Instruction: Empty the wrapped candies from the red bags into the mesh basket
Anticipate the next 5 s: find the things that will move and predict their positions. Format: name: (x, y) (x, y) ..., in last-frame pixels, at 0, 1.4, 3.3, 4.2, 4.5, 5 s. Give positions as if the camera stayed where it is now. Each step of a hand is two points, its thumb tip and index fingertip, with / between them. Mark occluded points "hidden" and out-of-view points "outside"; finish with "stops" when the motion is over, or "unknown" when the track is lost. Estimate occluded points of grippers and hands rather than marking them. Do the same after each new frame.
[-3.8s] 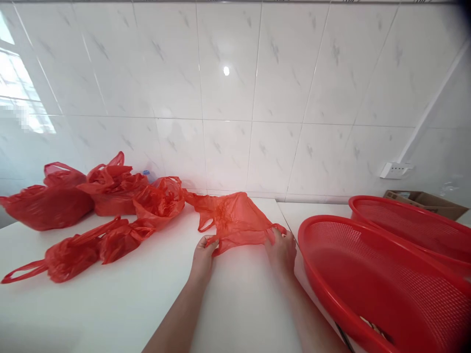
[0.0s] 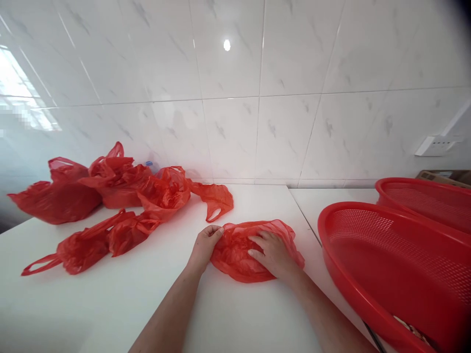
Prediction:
red mesh basket: (401, 277) (450, 298) (397, 275) stops
dark red candy packet: hidden hidden (399, 276) (248, 255) (254, 254) (248, 257)
right hand: (251, 250)/(249, 238) outside/(374, 310) (389, 267)/(388, 262) (264, 248)/(261, 239) (267, 256)/(262, 244) (261, 260)/(246, 246)

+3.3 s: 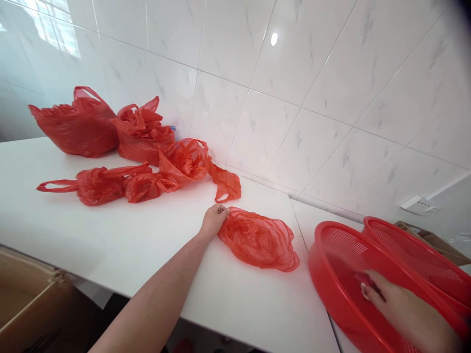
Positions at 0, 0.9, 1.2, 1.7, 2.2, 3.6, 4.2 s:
red plastic bag: (258, 240) (250, 234) (255, 235) stops
dark red candy packet: (370, 285) (251, 239) (254, 240) (249, 241) (267, 230) (257, 232) (256, 231)
right hand: (366, 277)/(365, 275) (269, 237)/(266, 229) (265, 245)/(262, 234) (260, 247)/(249, 231) (269, 236)/(267, 222) (260, 242)/(258, 235) (261, 244)/(257, 234)

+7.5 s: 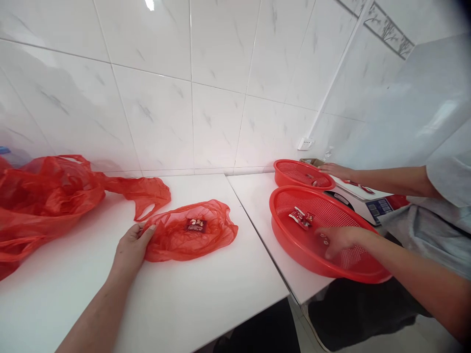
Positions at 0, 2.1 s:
handful of red and white wrapped candies: (301, 218) (286, 192)

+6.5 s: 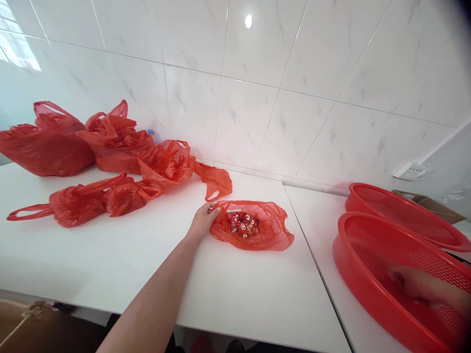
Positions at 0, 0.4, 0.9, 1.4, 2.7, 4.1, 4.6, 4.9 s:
red plastic bag: (250, 226) (250, 226) (244, 226) (247, 226) (254, 214) (261, 215) stops
handful of red and white wrapped candies: (243, 225) (243, 225) (243, 225) (243, 225) (248, 214) (253, 208) (256, 211) (255, 214)
left hand: (222, 208)/(222, 209) (221, 208)/(222, 206) (220, 208)/(222, 208) (221, 208)/(222, 207) (223, 206)/(214, 194) (210, 200)/(207, 186) (212, 204)/(209, 191) (240, 228)/(236, 203)

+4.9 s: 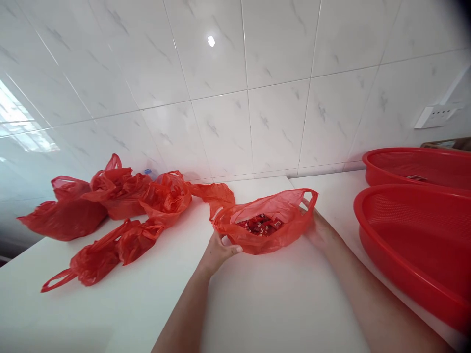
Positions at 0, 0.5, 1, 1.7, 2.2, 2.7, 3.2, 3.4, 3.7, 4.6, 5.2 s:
red plastic bag: (263, 226) (257, 239) (249, 240) (254, 233) (259, 240) (255, 248) (253, 249) (252, 250) (254, 250) (257, 258) (255, 269)
left hand: (242, 248)/(234, 220) (241, 237)/(236, 226) (235, 233)/(232, 229) (221, 226)/(224, 219) (216, 224)/(222, 226) (218, 225)/(222, 229) (216, 224)/(220, 227) (215, 223)/(221, 223) (227, 231)/(228, 230) (225, 227)/(227, 240) (250, 239)/(246, 245)
right hand: (308, 207)/(300, 197) (277, 220)/(273, 212) (272, 242)/(268, 238) (290, 221)/(278, 198) (299, 208)/(289, 205) (292, 211)/(286, 205) (282, 220)/(281, 212) (279, 218)/(280, 218) (283, 214)/(283, 215) (277, 218)/(261, 236) (243, 247)/(240, 239)

